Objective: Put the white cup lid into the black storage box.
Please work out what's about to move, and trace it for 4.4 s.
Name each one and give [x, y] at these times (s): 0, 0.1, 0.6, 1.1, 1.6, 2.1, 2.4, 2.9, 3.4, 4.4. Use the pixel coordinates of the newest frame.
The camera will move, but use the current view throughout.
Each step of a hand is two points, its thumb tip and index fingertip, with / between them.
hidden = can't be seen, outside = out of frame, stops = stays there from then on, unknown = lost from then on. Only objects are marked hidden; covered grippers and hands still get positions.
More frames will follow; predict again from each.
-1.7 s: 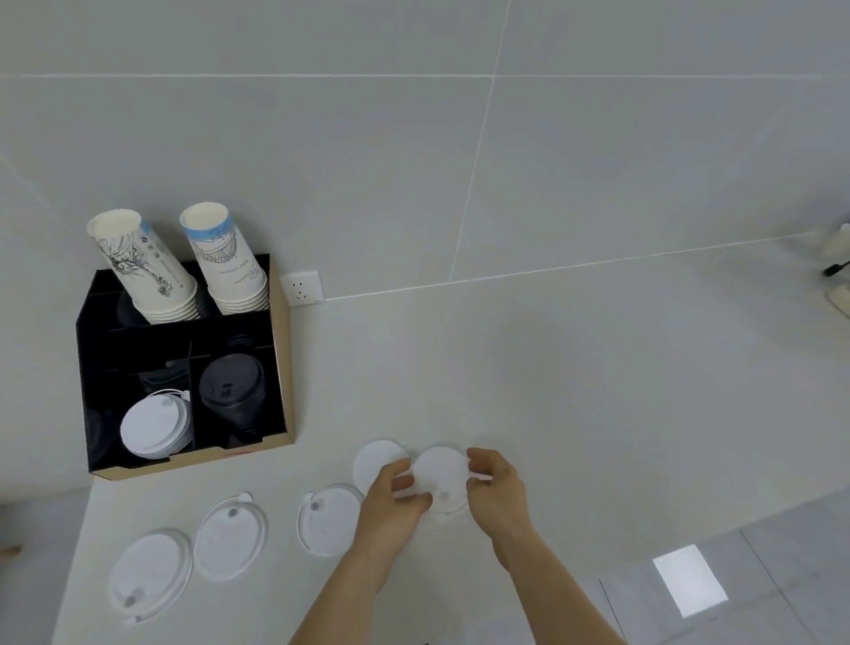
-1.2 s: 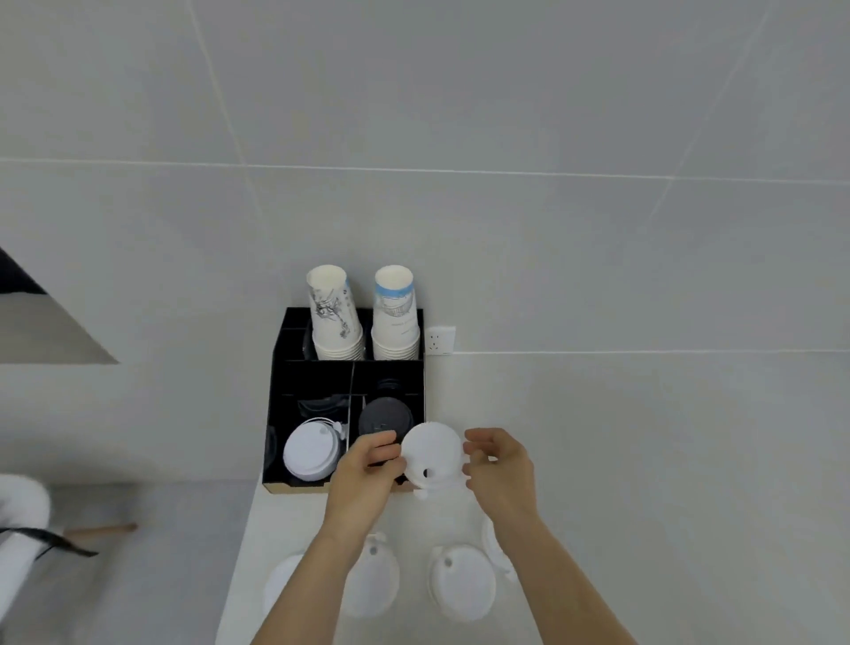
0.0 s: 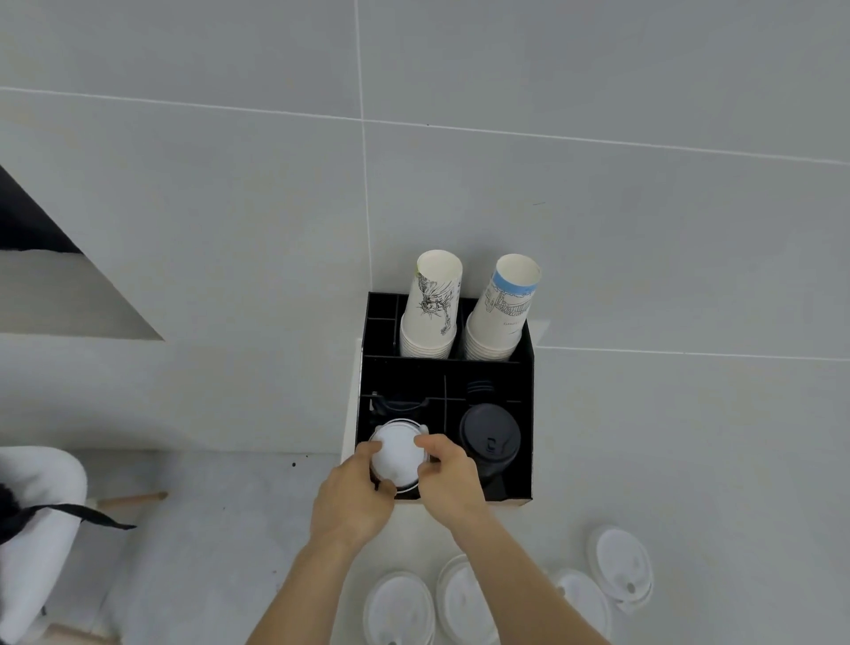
white cup lid: [622, 563] [622, 563] [622, 563] [622, 563] [622, 563] [628, 560] [619, 511] [456, 441] [396, 447] [403, 452]
left hand: [382, 483]/[381, 441] [388, 483]/[381, 442] [387, 478]/[394, 434] [390, 484]/[399, 452] [601, 555]/[602, 526] [641, 589]/[617, 526] [604, 534]/[605, 488] [419, 466]/[420, 421] [364, 473]/[372, 428] [387, 479]/[395, 438]
right hand: [431, 469]/[418, 440] [432, 471]/[419, 442] [422, 475]/[409, 443] [475, 474]/[452, 459] [673, 560]/[652, 528] [677, 582]/[659, 545] [681, 524]/[663, 502] [512, 450]/[498, 428] [440, 455]/[423, 437] [463, 463]/[444, 445]

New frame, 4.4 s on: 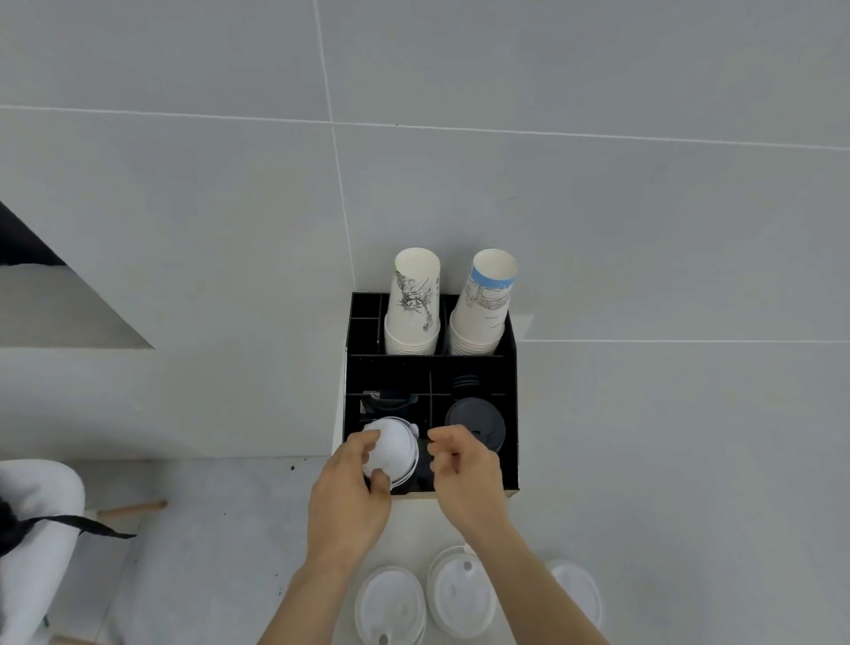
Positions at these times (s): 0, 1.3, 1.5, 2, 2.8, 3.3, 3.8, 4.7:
white cup lid: [571, 596] [541, 503] [487, 463] [391, 445] stops
white cup lid: [462, 592] [462, 592] [462, 592] [462, 592] [462, 592] [462, 592] [462, 592] [423, 501]
left hand: [373, 475]/[380, 434] [506, 519]/[522, 475] [450, 477]/[462, 435] [354, 464]/[365, 423] [368, 476]/[368, 423] [392, 507]/[401, 480] [453, 590]/[450, 547] [374, 513]/[393, 475]
right hand: [447, 457]/[429, 439] [599, 502]/[578, 484] [544, 459]/[523, 440] [437, 453]/[415, 429] [411, 457]/[403, 431] [468, 494]/[448, 479] [521, 582]/[503, 567] [471, 495]/[456, 478]

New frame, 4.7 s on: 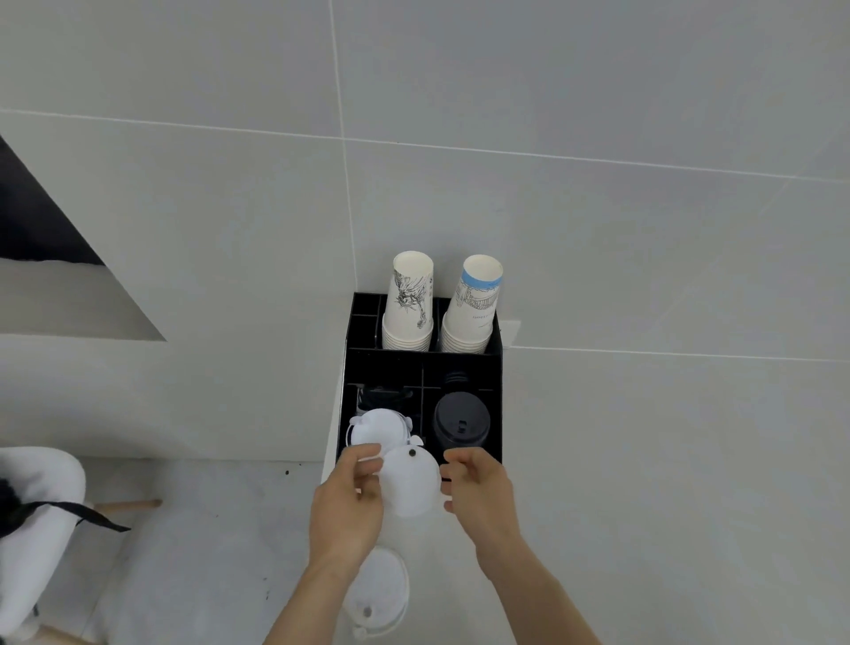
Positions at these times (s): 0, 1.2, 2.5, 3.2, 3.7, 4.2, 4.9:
white cup lid: [409, 480] [375, 433] [377, 435] [377, 435] hidden hidden hidden
white cup lid: [377, 588] [377, 588] [377, 588] [385, 528] [379, 436] stops
left hand: [364, 486]/[382, 451] [348, 453]/[360, 415] [338, 558]/[342, 535] [345, 521]/[354, 503] [338, 446]/[347, 416] [344, 437]/[352, 405] [349, 445]/[356, 411]
right hand: [453, 473]/[440, 457] [406, 436]/[393, 419] [432, 561]/[417, 550] [429, 520]/[413, 509] [419, 433]/[403, 422] [414, 424]/[398, 414] [415, 428]/[401, 421]

